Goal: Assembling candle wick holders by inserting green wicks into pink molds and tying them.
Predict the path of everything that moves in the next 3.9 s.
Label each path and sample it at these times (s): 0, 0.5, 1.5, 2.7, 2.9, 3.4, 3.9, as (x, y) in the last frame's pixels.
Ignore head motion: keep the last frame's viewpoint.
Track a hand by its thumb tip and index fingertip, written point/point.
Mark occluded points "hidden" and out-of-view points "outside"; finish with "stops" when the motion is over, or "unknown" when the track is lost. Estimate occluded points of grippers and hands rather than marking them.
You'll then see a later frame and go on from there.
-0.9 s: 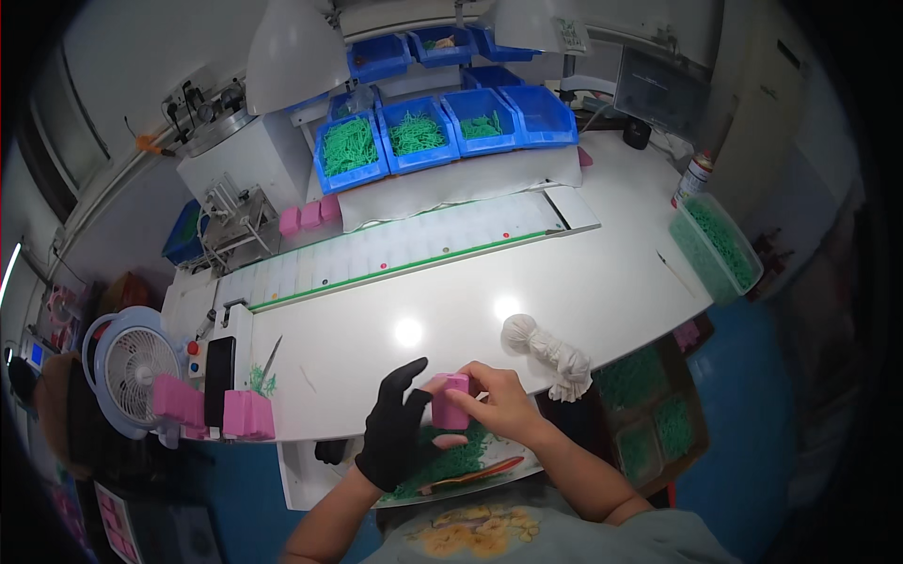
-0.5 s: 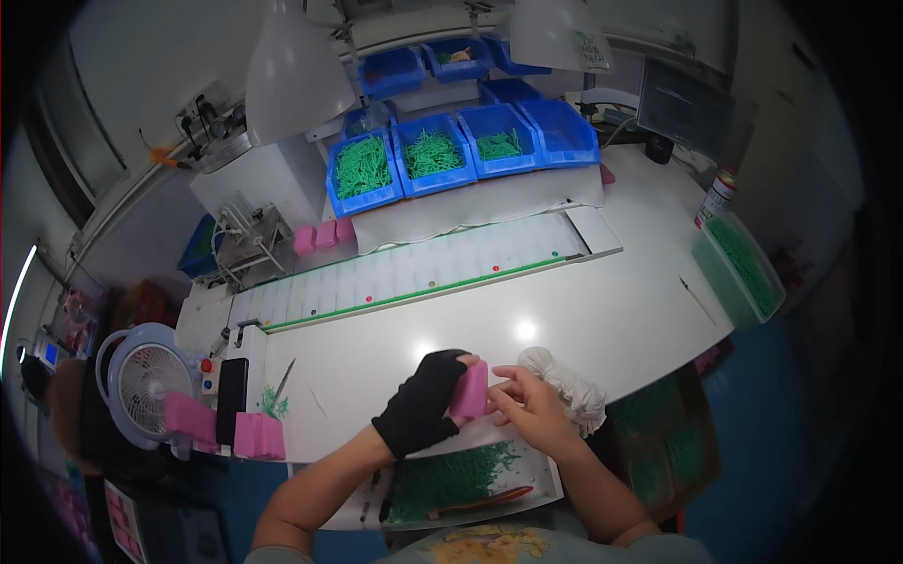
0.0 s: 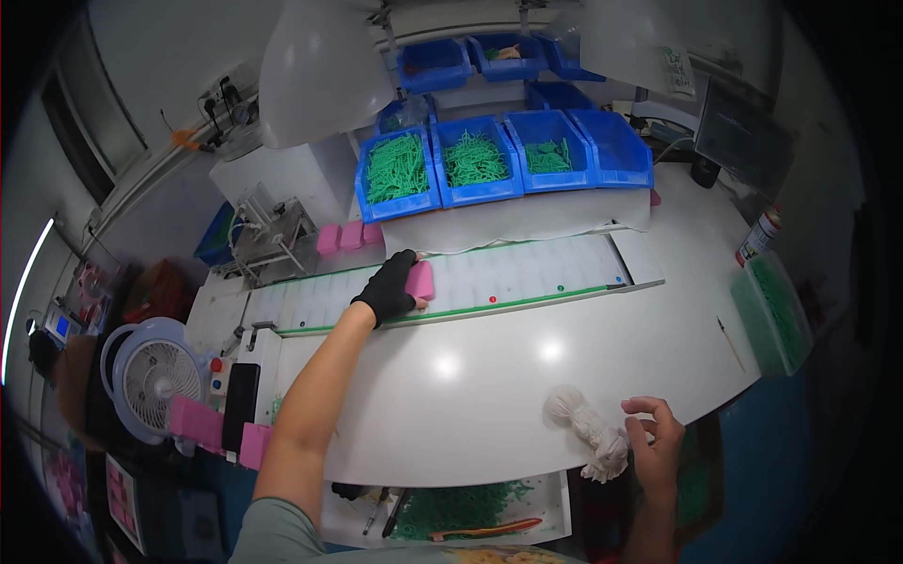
single pink mold: (420, 281) (352, 300) (352, 300) (352, 300) hidden hidden hidden
white bundled cloth: (590, 430) (602, 414) (745, 423) (707, 367) stops
row of pink molds: (655, 199) (655, 199) (655, 199) (655, 199) (638, 194) (654, 248) (668, 318)
left hand: (423, 307)/(418, 257) (374, 293)/(360, 263) (476, 444)/(456, 379) (598, 243)/(591, 215) (597, 218)/(588, 205) (619, 225)/(600, 228) (645, 351)/(625, 318)
right hand: (627, 421)/(635, 400) (609, 430)/(621, 400) (735, 429)/(756, 412) (668, 225)/(664, 221) (644, 194)/(643, 186) (638, 197)/(635, 193) (698, 291)/(688, 289)

